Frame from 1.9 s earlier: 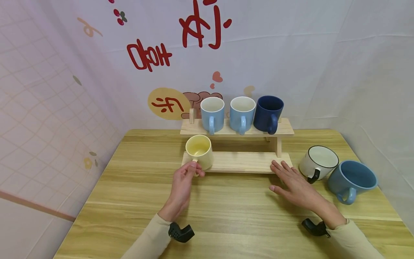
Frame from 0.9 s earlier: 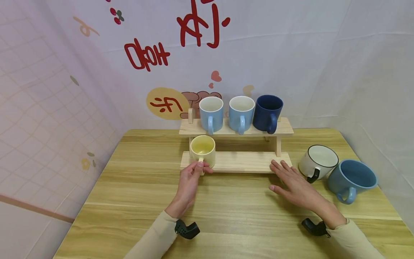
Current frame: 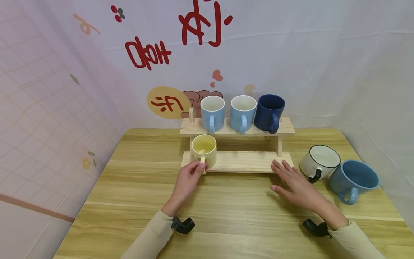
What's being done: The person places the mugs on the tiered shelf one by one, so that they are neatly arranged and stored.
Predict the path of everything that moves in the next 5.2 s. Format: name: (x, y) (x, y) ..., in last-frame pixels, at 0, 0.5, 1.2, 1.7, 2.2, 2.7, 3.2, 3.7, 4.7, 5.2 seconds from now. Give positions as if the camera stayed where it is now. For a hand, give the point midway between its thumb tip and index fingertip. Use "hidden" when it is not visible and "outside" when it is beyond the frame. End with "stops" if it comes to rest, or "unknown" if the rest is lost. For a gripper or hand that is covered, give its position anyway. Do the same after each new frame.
left hand: (206, 167) (194, 168) (189, 166) stops

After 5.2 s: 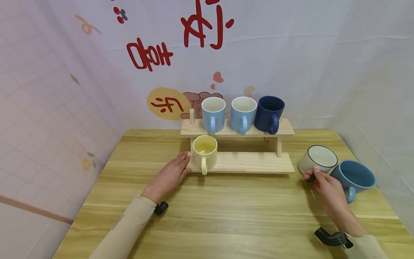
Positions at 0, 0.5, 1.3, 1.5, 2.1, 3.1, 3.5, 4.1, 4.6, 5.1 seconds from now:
white mug with black rim and handle: (318, 162) (319, 161) (318, 156) (312, 157) (295, 159) (263, 158) (255, 157) (242, 155) (237, 154) (235, 151)
right hand: (313, 173) (315, 173) (315, 173) (311, 174) (296, 181) (266, 177) (257, 176) (242, 173) (237, 170) (235, 168)

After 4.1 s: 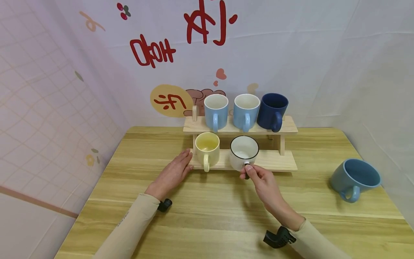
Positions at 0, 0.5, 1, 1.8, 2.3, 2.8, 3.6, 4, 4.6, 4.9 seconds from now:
white mug with black rim and handle: (244, 153) (239, 151) (237, 149) stops
right hand: (244, 171) (239, 168) (237, 165) (235, 164) (235, 162) (237, 163) (265, 170) (297, 171) (348, 178) (366, 184)

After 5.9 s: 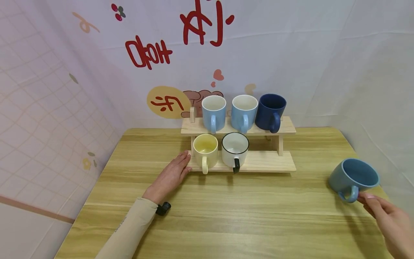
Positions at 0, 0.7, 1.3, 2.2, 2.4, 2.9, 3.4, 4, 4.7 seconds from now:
wide teal-blue mug: (354, 178) (354, 178) (354, 178) (353, 171) (349, 169) (335, 164) (317, 160) (298, 157) (281, 155)
right hand: (362, 195) (350, 192) (352, 192) (353, 190) (350, 190) (338, 186) (321, 182) (302, 179) (285, 174)

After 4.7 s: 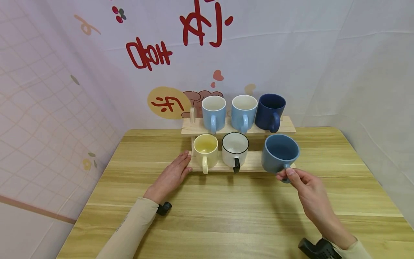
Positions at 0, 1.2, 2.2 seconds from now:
wide teal-blue mug: (280, 154) (267, 151) (267, 150)
right hand: (285, 174) (269, 166) (267, 165)

